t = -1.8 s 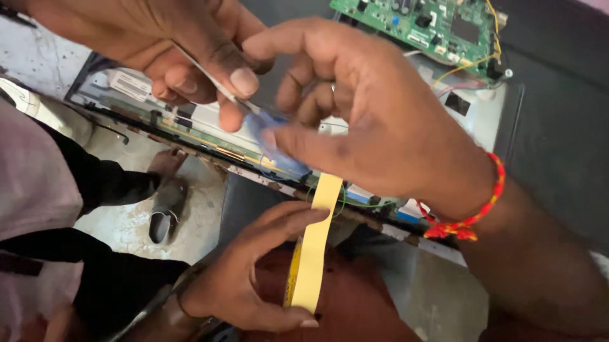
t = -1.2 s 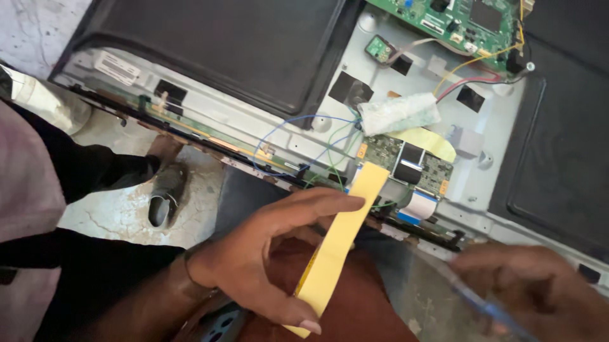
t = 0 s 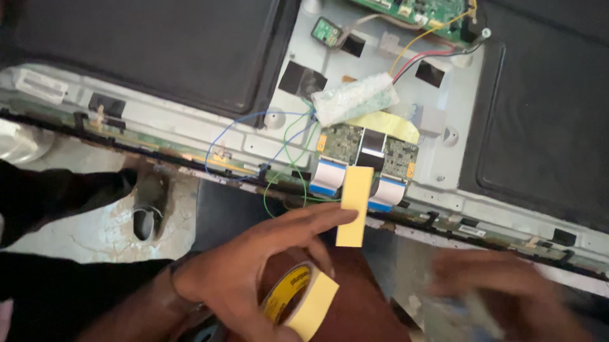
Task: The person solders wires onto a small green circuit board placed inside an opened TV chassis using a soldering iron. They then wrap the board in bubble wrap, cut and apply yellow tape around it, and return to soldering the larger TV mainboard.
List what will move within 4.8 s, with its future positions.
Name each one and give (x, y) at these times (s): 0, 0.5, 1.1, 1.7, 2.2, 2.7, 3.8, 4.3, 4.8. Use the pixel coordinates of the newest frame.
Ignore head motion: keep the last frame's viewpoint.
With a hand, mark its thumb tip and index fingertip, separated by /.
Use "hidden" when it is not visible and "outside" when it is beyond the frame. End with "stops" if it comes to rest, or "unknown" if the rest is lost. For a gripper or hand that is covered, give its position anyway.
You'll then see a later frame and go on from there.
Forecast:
blue-handled scissors: (447, 309) (513, 152) stops
roll of yellow tape: (299, 302) (295, 296) (293, 287) (225, 153) (292, 153) (295, 155) (290, 232) (371, 272) (373, 308)
cut strip of yellow tape: (354, 206) (364, 226) (369, 214) (359, 88) (356, 89) (356, 93) (348, 93) stops
left hand: outside/(348, 229) outside/(363, 232) (295, 313)/(356, 245) (243, 182)/(284, 70) (275, 172)/(334, 96) (277, 159)/(326, 95) (326, 297)/(310, 140) (380, 327)/(396, 212) outside/(404, 283)
right hand: (467, 323)/(450, 271) (518, 184)/(521, 155) (415, 203)/(411, 194) (396, 69)/(399, 70) (381, 79)/(389, 85) (379, 82)/(401, 80) (509, 175)/(524, 162) (406, 257)/(418, 241) (423, 246)/(436, 238)

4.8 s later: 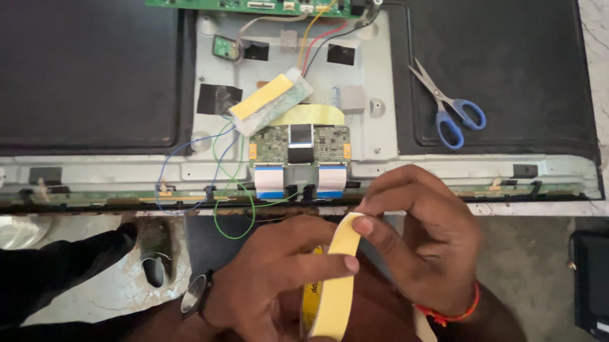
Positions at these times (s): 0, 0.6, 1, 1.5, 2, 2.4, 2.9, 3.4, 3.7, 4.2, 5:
blue-handled scissors: (443, 103) (446, 105) (491, 197) (427, 267) (390, 267) (412, 281) (498, 89) (471, 93) stops
roll of yellow tape: (325, 293) (319, 278) (283, 270) (283, 281) (285, 286) (278, 291) (72, 222) (192, 245) (70, 122) (35, 93) hidden
cut strip of yellow tape: hidden hidden hidden hidden hidden (318, 203) outside (216, 98) (309, 87) (288, 113) (281, 117)
left hand: (326, 334)/(345, 261) (324, 330)/(339, 208) (305, 329)/(309, 181) (293, 335)/(320, 189) (292, 340)/(325, 196) outside/(308, 196) (149, 261)/outside (213, 276)/(196, 135) (125, 154)/(31, 19) (196, 135)/(165, 73) (262, 152)/(256, 127)
right hand: (360, 220)/(367, 209) (454, 130)/(465, 87) (494, 208)/(472, 180) (464, 282)/(412, 246) (425, 290)/(384, 257) (445, 273)/(396, 249) (505, 105)/(507, 89) (252, 138)/(232, 114) (340, 62)/(340, 49) (307, 93)/(303, 82) (300, 98)/(299, 93)

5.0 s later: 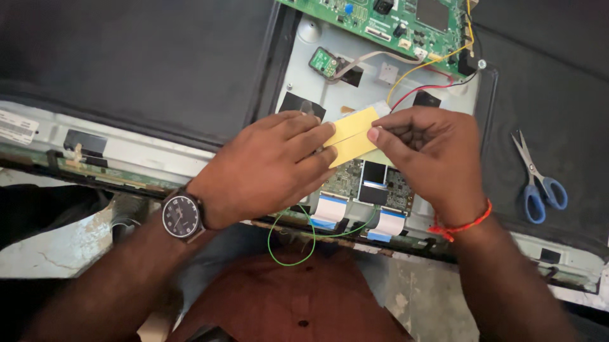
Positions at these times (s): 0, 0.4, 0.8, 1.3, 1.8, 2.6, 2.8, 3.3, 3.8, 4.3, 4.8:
cut strip of yellow tape: (348, 126) (348, 126) (349, 123) (360, 128) (373, 102) (385, 108) (389, 117) (385, 118) (386, 120) stops
cut strip of yellow tape: (354, 147) (352, 145) (355, 142) (365, 138) (364, 122) (385, 128) (393, 130) (387, 133) hidden hidden hidden
small bubble-wrapped circuit board: (353, 135) (353, 135) (354, 131) (369, 121) (379, 103) (388, 115) stops
left hand: (327, 178)/(329, 152) (322, 176)/(324, 151) (340, 170)/(326, 150) (344, 142)/(364, 88) (344, 128)/(363, 78) (354, 117)/(374, 88) (358, 134)/(381, 99) (353, 141)/(374, 102) (352, 143)/(376, 105) stops
right hand: (376, 133)/(375, 126) (370, 134)/(389, 110) (372, 130)/(386, 92) (359, 138)/(386, 94) (375, 120)/(396, 76) (365, 169)/(376, 152) (368, 160)/(377, 147) (364, 164)/(371, 152) (362, 161)/(369, 151) (359, 164)/(367, 154) (360, 159)/(372, 162)

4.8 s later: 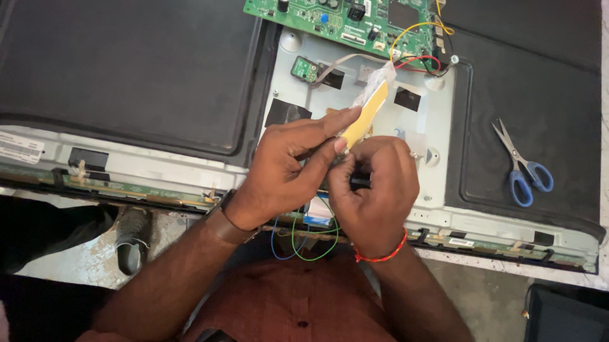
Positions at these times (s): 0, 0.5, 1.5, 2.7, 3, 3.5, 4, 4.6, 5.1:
cut strip of yellow tape: hidden (380, 128) (371, 145) (358, 154) (350, 157) (353, 159) hidden hidden hidden
small bubble-wrapped circuit board: (366, 108) (372, 109) (375, 124) (375, 125) (371, 126) (365, 128) stops
right hand: (347, 155)/(357, 156) (367, 150)/(381, 150) (480, 203)/(517, 177) (363, 160)/(368, 141) (355, 159)/(362, 139) (362, 155)/(360, 141) (363, 155)/(362, 142) (360, 158)/(360, 146) (362, 156)/(368, 148)

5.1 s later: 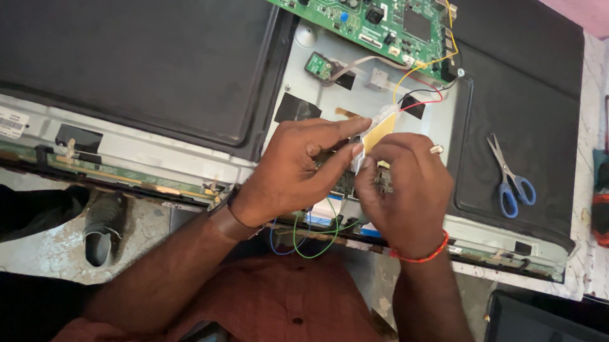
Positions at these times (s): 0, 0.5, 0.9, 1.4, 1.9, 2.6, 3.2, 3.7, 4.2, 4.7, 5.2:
left hand: (355, 147)/(368, 119) (356, 148)/(369, 119) (355, 150)/(369, 121) (358, 151)/(368, 123) (360, 151)/(369, 126) (362, 152)/(370, 128) (362, 153)/(369, 130) (363, 153)/(371, 131) (363, 156)/(369, 132) (363, 156)/(370, 135) (361, 154)/(367, 141)
right hand: (367, 159)/(376, 152) (365, 162)/(373, 157) (367, 159)/(377, 151) (369, 163)/(378, 157) (375, 159)/(385, 152) (374, 164)/(382, 158) (373, 166)/(380, 157) (376, 168)/(385, 157) (375, 167)/(383, 158) (375, 166)/(388, 155) (391, 161)/(400, 155)

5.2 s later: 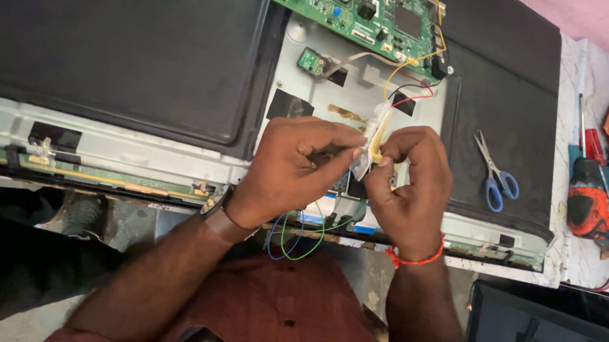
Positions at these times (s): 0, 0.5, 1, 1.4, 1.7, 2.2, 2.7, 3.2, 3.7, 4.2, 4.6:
cut strip of yellow tape: (379, 136) (384, 146) (378, 146) (377, 140) (403, 137) hidden hidden hidden hidden hidden hidden
cut strip of yellow tape: hidden (371, 167) (373, 167) (376, 158) (406, 144) hidden hidden hidden hidden hidden hidden
small bubble-wrapped circuit board: (372, 139) (380, 145) (379, 146) (378, 142) (404, 132) (389, 123) (360, 120) (360, 121) (360, 124) (355, 122) (353, 121)
left hand: (353, 152)/(360, 139) (350, 154)/(360, 146) (338, 152)/(348, 140) (336, 148)/(347, 136) (353, 133)/(372, 128) (338, 145)/(378, 108) (312, 133)/(332, 115) (309, 141)/(315, 129) (309, 152)/(322, 128) (338, 129)/(340, 121) (332, 131)/(332, 129)
right hand: (382, 159)/(392, 153) (448, 128)/(451, 134) (427, 137)/(436, 143) (515, 260)/(508, 258) (470, 267)/(482, 230) (411, 132)/(417, 121) (391, 144)/(387, 128) (388, 145)/(384, 126) (384, 157)/(373, 135) (373, 147)/(368, 128) (367, 143)/(363, 130)

